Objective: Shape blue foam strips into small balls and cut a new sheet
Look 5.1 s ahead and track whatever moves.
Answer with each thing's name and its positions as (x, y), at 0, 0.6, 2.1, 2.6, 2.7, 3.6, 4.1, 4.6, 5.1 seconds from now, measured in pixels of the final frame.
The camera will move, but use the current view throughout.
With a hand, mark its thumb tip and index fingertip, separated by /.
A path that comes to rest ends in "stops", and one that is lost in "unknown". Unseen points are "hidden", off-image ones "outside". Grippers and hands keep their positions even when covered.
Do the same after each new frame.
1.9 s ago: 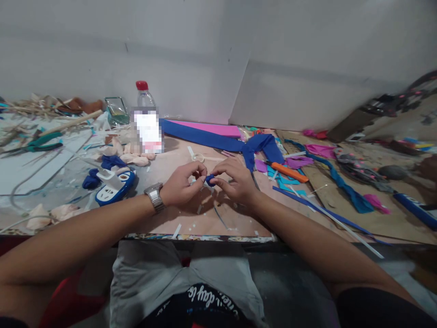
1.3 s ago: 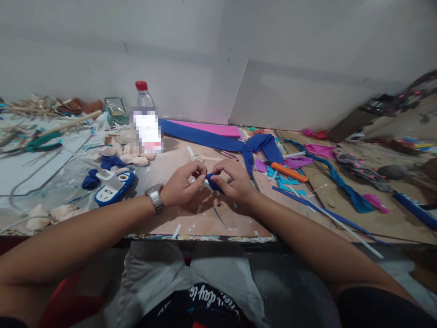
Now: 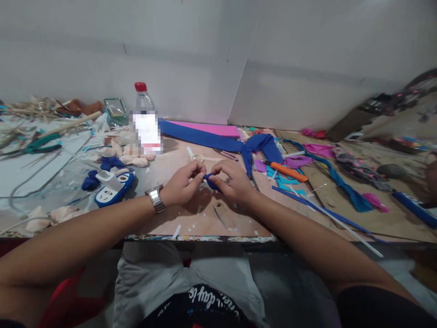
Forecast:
blue foam strip: (212, 182) (212, 180) (209, 175) (208, 175) (208, 175) (209, 176) (209, 177) (209, 174) (209, 172)

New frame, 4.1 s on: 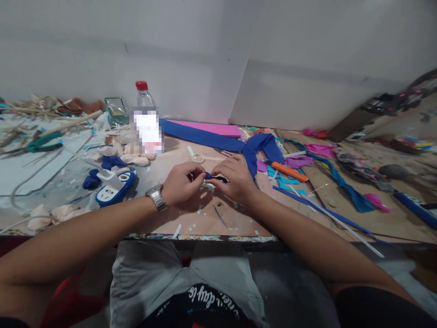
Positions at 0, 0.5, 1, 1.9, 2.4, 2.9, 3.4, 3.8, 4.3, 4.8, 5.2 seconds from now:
left hand: (205, 175)/(205, 178) (209, 170)/(203, 178) (207, 169)/(203, 177) (204, 177)/(203, 178) (211, 179)/(206, 180) (214, 191)/(208, 184) (209, 184)/(211, 183) (215, 187)/(214, 184) (208, 181)/(210, 184) (209, 179)/(207, 180) (201, 177)/(205, 180)
right hand: (205, 180)/(212, 177) (209, 175)/(213, 174) (208, 176)/(215, 173) (211, 175)/(213, 175) (206, 180)/(213, 177) (207, 178)/(214, 176) (208, 174)/(213, 173) (206, 179)/(212, 177) (209, 172)/(214, 171) (205, 178)/(212, 176) (205, 178)/(210, 177)

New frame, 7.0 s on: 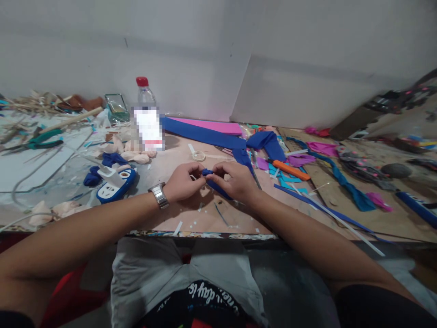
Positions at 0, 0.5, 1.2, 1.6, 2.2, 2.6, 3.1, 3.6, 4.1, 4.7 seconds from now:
left hand: (210, 178)/(207, 179) (207, 174)/(206, 177) (207, 174)/(204, 176) (204, 173)/(205, 178) (207, 173)/(206, 176) (208, 171)/(205, 175) (206, 165)/(204, 173) (205, 165)/(202, 172) (213, 171)/(210, 172) (215, 183)/(211, 185)
right hand: (206, 176)/(212, 176) (209, 171)/(214, 172) (207, 173)/(213, 173) (209, 172)/(213, 173) (211, 169)/(214, 171) (210, 171)/(213, 172) (213, 173)/(215, 169) (211, 175)/(212, 172) (210, 175)/(211, 173) (213, 171)/(214, 169)

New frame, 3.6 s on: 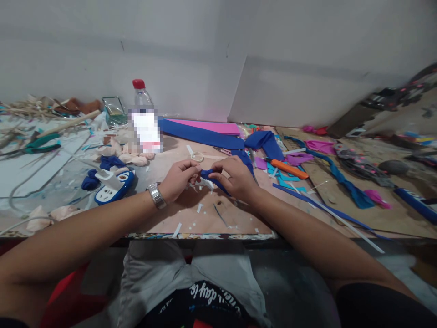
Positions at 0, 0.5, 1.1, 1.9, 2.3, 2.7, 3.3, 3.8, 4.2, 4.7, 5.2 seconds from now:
left hand: (203, 166)/(200, 173) (210, 171)/(208, 172) (214, 184)/(210, 186) (211, 174)/(208, 173) (209, 172)/(205, 169) (210, 175)/(210, 171) (209, 175)/(207, 172) (208, 173)/(207, 170) (208, 173)/(207, 169) (209, 176)/(211, 169) (209, 173)/(205, 161)
right hand: (209, 176)/(210, 172) (208, 175)/(209, 173) (211, 172)/(212, 170) (206, 177)/(210, 176) (208, 176)/(207, 174) (208, 176)/(210, 175) (209, 175)/(212, 174) (209, 174)/(211, 173) (209, 174)/(211, 173) (208, 174)/(213, 173) (208, 174)/(204, 164)

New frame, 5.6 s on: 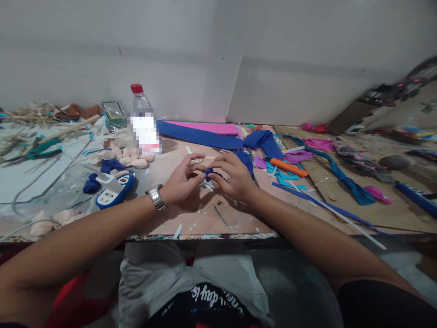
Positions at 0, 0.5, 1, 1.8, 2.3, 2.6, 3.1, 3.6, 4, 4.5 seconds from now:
left hand: (209, 175)/(206, 158) (208, 173)/(205, 163) (206, 175)/(206, 170) (208, 175)/(211, 169) (206, 172)/(207, 170) (206, 171)/(206, 170) (209, 177)/(208, 172) (207, 174)/(208, 169) (209, 177)/(208, 171) (206, 172)/(205, 165)

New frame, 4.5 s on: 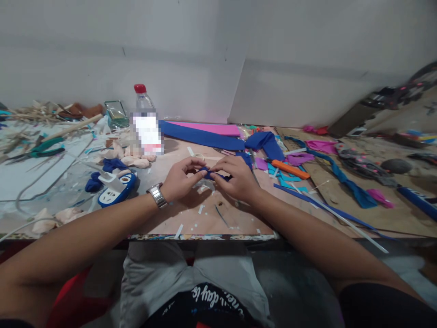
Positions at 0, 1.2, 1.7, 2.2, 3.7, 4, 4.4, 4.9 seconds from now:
left hand: (208, 172)/(206, 165) (210, 176)/(210, 172) (208, 172)/(207, 166) (209, 172)/(209, 163) (207, 178)/(205, 181) (210, 175)/(208, 166) stops

